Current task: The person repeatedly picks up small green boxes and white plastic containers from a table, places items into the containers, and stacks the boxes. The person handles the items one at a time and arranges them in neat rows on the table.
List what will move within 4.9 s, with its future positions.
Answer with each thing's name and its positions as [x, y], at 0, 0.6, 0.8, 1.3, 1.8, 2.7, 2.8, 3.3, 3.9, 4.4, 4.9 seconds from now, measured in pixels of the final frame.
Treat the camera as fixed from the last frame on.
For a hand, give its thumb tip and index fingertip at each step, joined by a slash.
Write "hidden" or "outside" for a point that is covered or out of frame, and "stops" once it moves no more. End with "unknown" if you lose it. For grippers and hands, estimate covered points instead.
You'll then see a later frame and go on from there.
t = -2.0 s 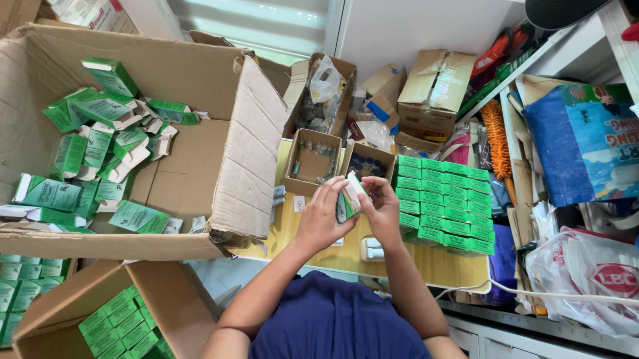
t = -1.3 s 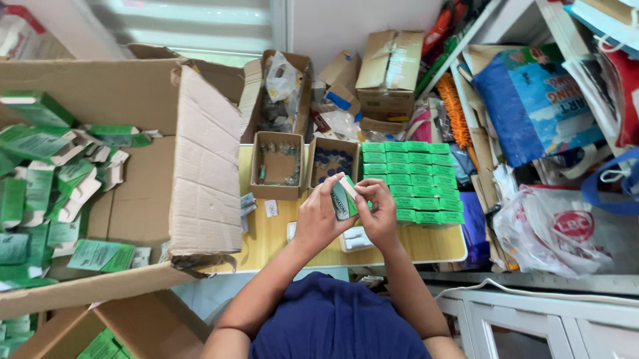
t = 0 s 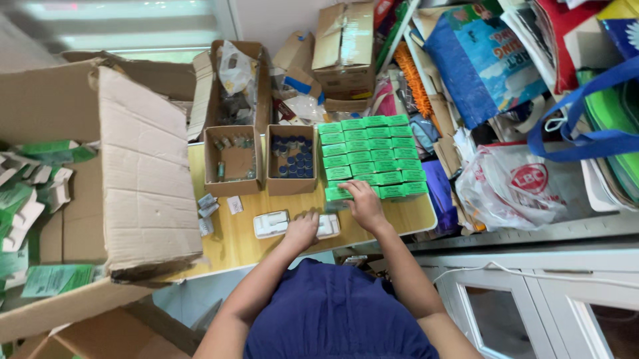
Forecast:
white plastic tray: [271, 223] [273, 220] [274, 210] [256, 205] [256, 205] [262, 200] [262, 199] [270, 198] [274, 195] [263, 190] [262, 186]
white plastic tray with yellowed rim: [272, 226] [270, 223] [272, 215] [244, 209] [242, 209] [246, 197] [246, 196] [252, 196] [262, 195] [249, 185] [249, 183]
left hand: [316, 239]/[314, 215] [271, 234]/[265, 207] [274, 223]/[262, 206] [246, 210]/[229, 196] [235, 206]/[232, 199] [239, 197]/[234, 190] [238, 196]/[234, 190] [235, 192]/[242, 192] [238, 191]/[259, 187] [240, 199]/[223, 168] [232, 185]/[220, 167]
right hand: [346, 202]/[340, 185] [308, 213]/[307, 193] [288, 213]/[289, 201] [252, 209]/[257, 214] [244, 206]/[247, 212] [251, 204]/[254, 210] [252, 203]/[254, 209] [253, 201]/[253, 204] [254, 215]/[258, 211] [255, 201]/[253, 196] [257, 198]/[254, 196]

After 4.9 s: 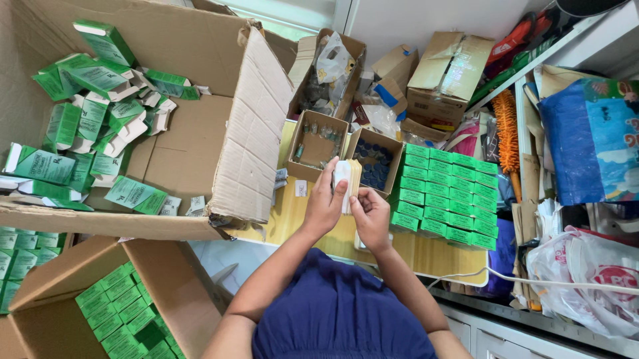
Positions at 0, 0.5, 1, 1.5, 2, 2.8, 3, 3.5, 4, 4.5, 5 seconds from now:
white plastic tray: [342, 184] [345, 187] [343, 186] [303, 168] [286, 183] [279, 201] [282, 189] [326, 179] [309, 196] [305, 202] [347, 185]
white plastic tray with yellowed rim: [354, 182] [356, 185] [353, 181] [383, 178] [337, 216] stops
small glass ampoule: hidden hidden hidden hidden hidden hidden [317, 138] [338, 183] [314, 197] [312, 205] [356, 194]
glass vial with dark blue cap: hidden hidden hidden hidden hidden hidden hidden hidden hidden [372, 159] [359, 187]
left hand: [345, 180]/[335, 158] [345, 191]/[340, 163] [342, 184]/[334, 163] [287, 154]/[293, 144] [253, 165]/[288, 161] [256, 184]/[280, 181] [253, 179]/[277, 170] [305, 170]/[321, 163] [321, 199]/[303, 182] [302, 198]/[294, 189] [327, 170]/[351, 167]
right hand: [351, 198]/[349, 195] [353, 194]/[352, 193] [348, 191]/[350, 191] [393, 175]/[393, 178] [323, 201]/[326, 193] [309, 148]/[307, 145] [321, 142]/[323, 135] [338, 186]/[342, 183] [377, 155]/[376, 149] [372, 162]/[368, 153] [368, 186]/[367, 175]

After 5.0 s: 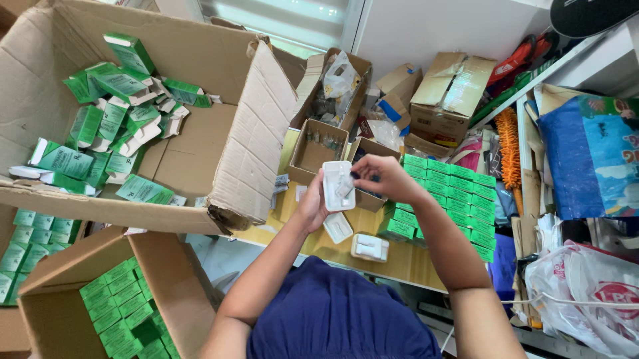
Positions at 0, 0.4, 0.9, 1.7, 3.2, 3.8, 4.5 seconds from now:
white plastic tray: [338, 185] [333, 182] [277, 187] [300, 179] [302, 117] [275, 110] [349, 172]
small glass ampoule: [346, 194] [340, 192] [286, 190] hidden hidden hidden hidden
glass vial with dark blue cap: [346, 184] [327, 188] [273, 192] [295, 183] [296, 123] [269, 116] [341, 178]
folded paper leaflet: hidden hidden hidden [302, 176] [303, 122] [278, 112] [352, 178]
green medicine box with open flap: [122, 85] [122, 85] [122, 85] [122, 85] [130, 83] [204, 81] [307, 168]
left hand: [320, 170]/[343, 169] [329, 181]/[334, 166] [282, 198]/[276, 171] [305, 183]/[300, 167] [133, 85]/[100, 83] [174, 67]/[182, 64] [321, 193]/[305, 156]
right hand: [355, 184]/[354, 173] [339, 176]/[345, 167] [290, 205]/[274, 190] [304, 178]/[299, 166] [303, 120]/[300, 118] [275, 118]/[271, 93] [351, 177]/[338, 158]

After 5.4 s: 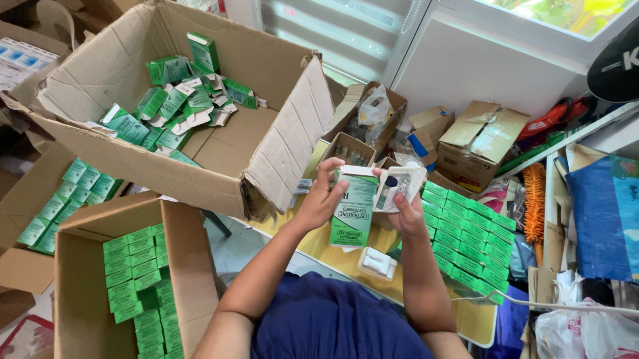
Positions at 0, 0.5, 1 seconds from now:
left hand: [346, 184]/[340, 161] [352, 188]/[350, 175] [355, 190]/[350, 167]
right hand: [398, 194]/[392, 167] [408, 198]/[397, 169] [412, 198]/[396, 172]

